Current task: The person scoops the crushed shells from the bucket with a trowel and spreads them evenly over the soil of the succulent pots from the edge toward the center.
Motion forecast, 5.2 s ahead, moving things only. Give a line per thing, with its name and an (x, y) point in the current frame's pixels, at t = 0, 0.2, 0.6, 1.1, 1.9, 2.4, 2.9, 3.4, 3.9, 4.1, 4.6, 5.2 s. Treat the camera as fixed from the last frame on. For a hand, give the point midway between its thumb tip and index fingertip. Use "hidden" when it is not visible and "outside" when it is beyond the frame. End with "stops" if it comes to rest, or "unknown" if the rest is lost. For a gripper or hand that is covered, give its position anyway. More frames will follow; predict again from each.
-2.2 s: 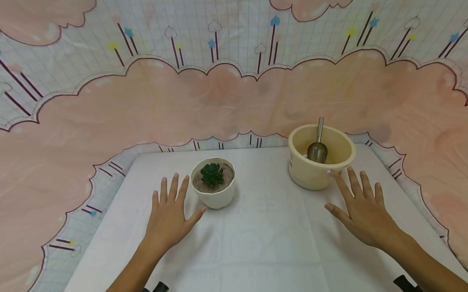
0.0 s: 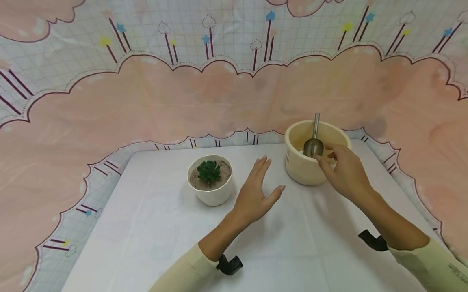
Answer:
metal trowel scoop: (314, 144) (314, 144) (314, 144) (314, 144) (312, 145) (315, 147) (312, 143) (322, 134) (320, 142) stops
left hand: (272, 172) (276, 165) (284, 155) (291, 148) stops
right hand: (316, 151) (316, 142) (315, 136) (311, 141) (307, 135) (313, 127) (313, 119) (327, 111) (321, 123) (323, 125) stops

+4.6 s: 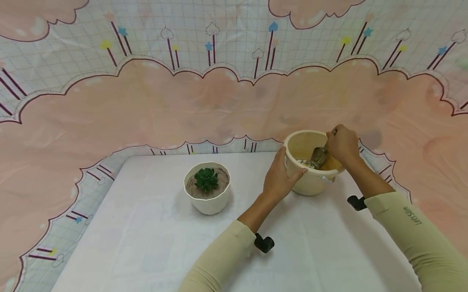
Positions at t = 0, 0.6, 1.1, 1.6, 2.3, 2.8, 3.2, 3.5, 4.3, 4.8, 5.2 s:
metal trowel scoop: (320, 153) (318, 154) (311, 155) (303, 154) (302, 156) (302, 160) (303, 160) (303, 161) (308, 163) (311, 157) (310, 154)
right hand: (324, 133) (324, 135) (319, 136) (309, 138) (304, 140) (298, 144) (299, 143) (300, 144) (306, 147) (315, 140) (318, 137)

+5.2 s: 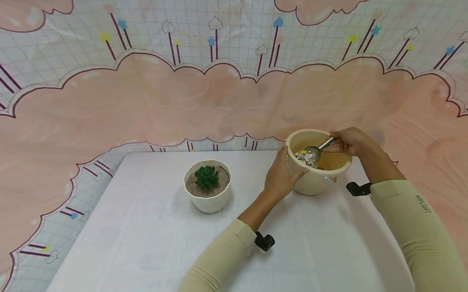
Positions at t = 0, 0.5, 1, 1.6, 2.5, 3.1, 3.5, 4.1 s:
metal trowel scoop: (312, 153) (313, 149) (315, 144) (322, 139) (325, 138) (309, 133) (292, 139) (270, 150)
left hand: (294, 156) (293, 155) (293, 155) (293, 156) (293, 155) (284, 153) (268, 146) (247, 151)
right hand: (321, 136) (326, 133) (332, 130) (341, 131) (341, 131) (328, 126) (313, 128) (291, 139)

